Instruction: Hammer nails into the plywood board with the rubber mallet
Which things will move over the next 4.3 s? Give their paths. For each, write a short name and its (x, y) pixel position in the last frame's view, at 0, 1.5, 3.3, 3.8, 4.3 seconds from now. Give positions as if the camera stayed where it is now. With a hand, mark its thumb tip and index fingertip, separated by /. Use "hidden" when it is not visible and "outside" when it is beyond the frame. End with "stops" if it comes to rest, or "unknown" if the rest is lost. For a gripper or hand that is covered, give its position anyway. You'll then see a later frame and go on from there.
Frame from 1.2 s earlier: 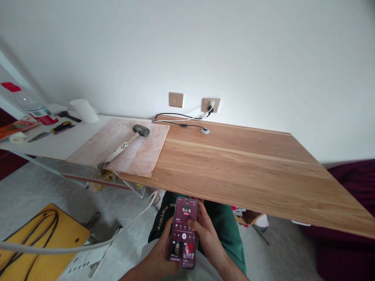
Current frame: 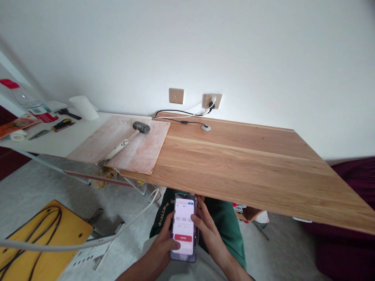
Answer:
right hand: (194, 214)/(193, 195) (213, 229)/(216, 205) (177, 192)/(168, 184) unknown

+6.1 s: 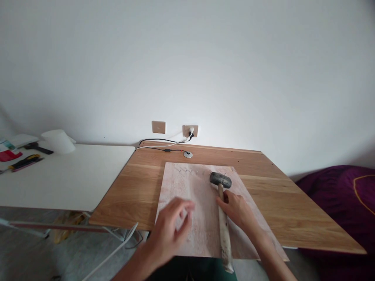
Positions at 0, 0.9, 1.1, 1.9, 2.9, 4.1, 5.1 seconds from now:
rubber mallet: (222, 207) (234, 206) stops
left hand: (186, 211)/(189, 207) (183, 166)/(181, 170) (187, 171)/(187, 173) (191, 172)/(191, 171) (194, 173)/(192, 174) (197, 172)/(200, 169) (191, 183)/(193, 179)
right hand: (219, 197)/(223, 204) (218, 173)/(221, 172) (219, 175)/(219, 171) (214, 175)/(216, 173) (221, 175)/(216, 178) (206, 171)/(204, 172) (201, 168)/(205, 170)

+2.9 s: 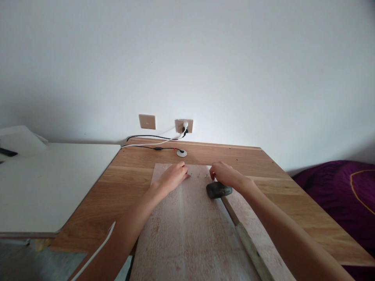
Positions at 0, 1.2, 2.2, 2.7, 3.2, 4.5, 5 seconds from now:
plywood board: (199, 222) (199, 222) (199, 222) (199, 222) (202, 217) (137, 211) (135, 208)
left hand: (187, 176)/(185, 178) (191, 176)/(194, 172) (183, 191)/(186, 185) (176, 270)/(181, 244) (166, 272)/(185, 261) (100, 162)/(104, 157) (126, 155)/(131, 153)
right hand: (218, 178)/(213, 182) (202, 176)/(199, 176) (196, 172)/(201, 173) (193, 177)/(192, 179) (249, 207)/(245, 197) (186, 207)/(184, 200) (189, 206)/(186, 203)

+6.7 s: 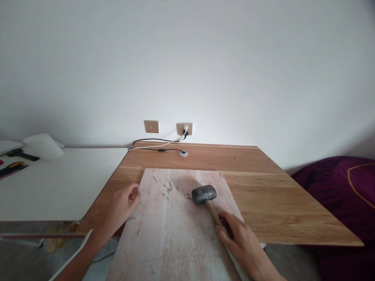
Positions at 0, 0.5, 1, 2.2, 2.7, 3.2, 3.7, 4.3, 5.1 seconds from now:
rubber mallet: (218, 221) (233, 227) (237, 226) (262, 231) (259, 231) (257, 231) (257, 229) (258, 231) (252, 218)
small metal nail: hidden hidden hidden (217, 175) (230, 157) (226, 168) (221, 180) (222, 183) (217, 181)
left hand: (139, 193)/(140, 192) (169, 191)/(174, 189) (171, 195)/(177, 197) (221, 179)/(224, 178) (232, 157)/(234, 157) (201, 197)/(208, 203) (223, 183)/(226, 184) (220, 184)/(227, 186) (216, 181)/(220, 184)
right hand: (219, 227)/(215, 223) (229, 225)/(229, 226) (226, 214)/(234, 223) (250, 211)/(250, 226) (250, 209)/(249, 223) (250, 212)/(246, 223) (249, 210)/(246, 224) (249, 209)/(247, 224) (237, 198)/(240, 212)

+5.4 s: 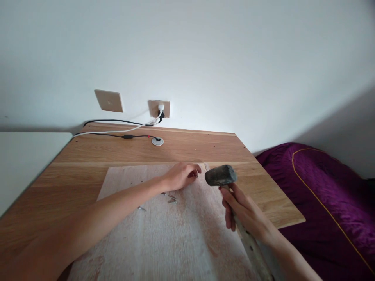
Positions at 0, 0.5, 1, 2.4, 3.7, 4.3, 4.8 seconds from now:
rubber mallet: (233, 205) (229, 198) (227, 198) (224, 201) (226, 199) (227, 208) (225, 216)
left hand: (194, 177)/(201, 175) (195, 179)/(195, 178) (195, 179)/(196, 180) (195, 179)/(196, 180) (194, 179)/(195, 180) (195, 179)/(197, 176) (170, 201)/(172, 202)
right hand: (220, 188)/(219, 194) (214, 182)/(214, 186) (212, 183)/(212, 186) (211, 188)/(211, 190) (211, 186)/(210, 187) (212, 197)/(210, 198) (213, 203)/(208, 199)

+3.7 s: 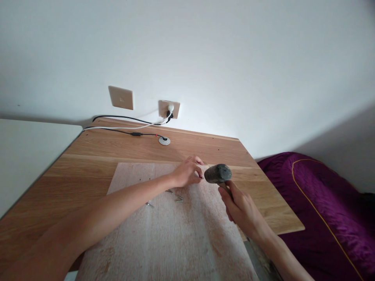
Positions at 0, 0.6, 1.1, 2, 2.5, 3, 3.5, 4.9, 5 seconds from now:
rubber mallet: (232, 201) (232, 210) (230, 217) (229, 217) (231, 217) (230, 213) (220, 200) (224, 211) (224, 211)
left hand: (199, 180)/(201, 180) (200, 180)/(202, 177) (177, 199)/(179, 200) (193, 177)/(194, 177) (189, 177)/(192, 179) (189, 179)/(198, 173) (189, 178)/(197, 173) (179, 211)/(187, 205) (177, 216)/(185, 214)
right hand: (219, 187)/(216, 188) (219, 197)/(215, 199) (219, 204)/(213, 200) (219, 203)/(213, 199) (219, 205)/(214, 201) (217, 200)/(213, 202) (207, 186)/(204, 187) (212, 198)/(207, 197) (212, 198)/(208, 198)

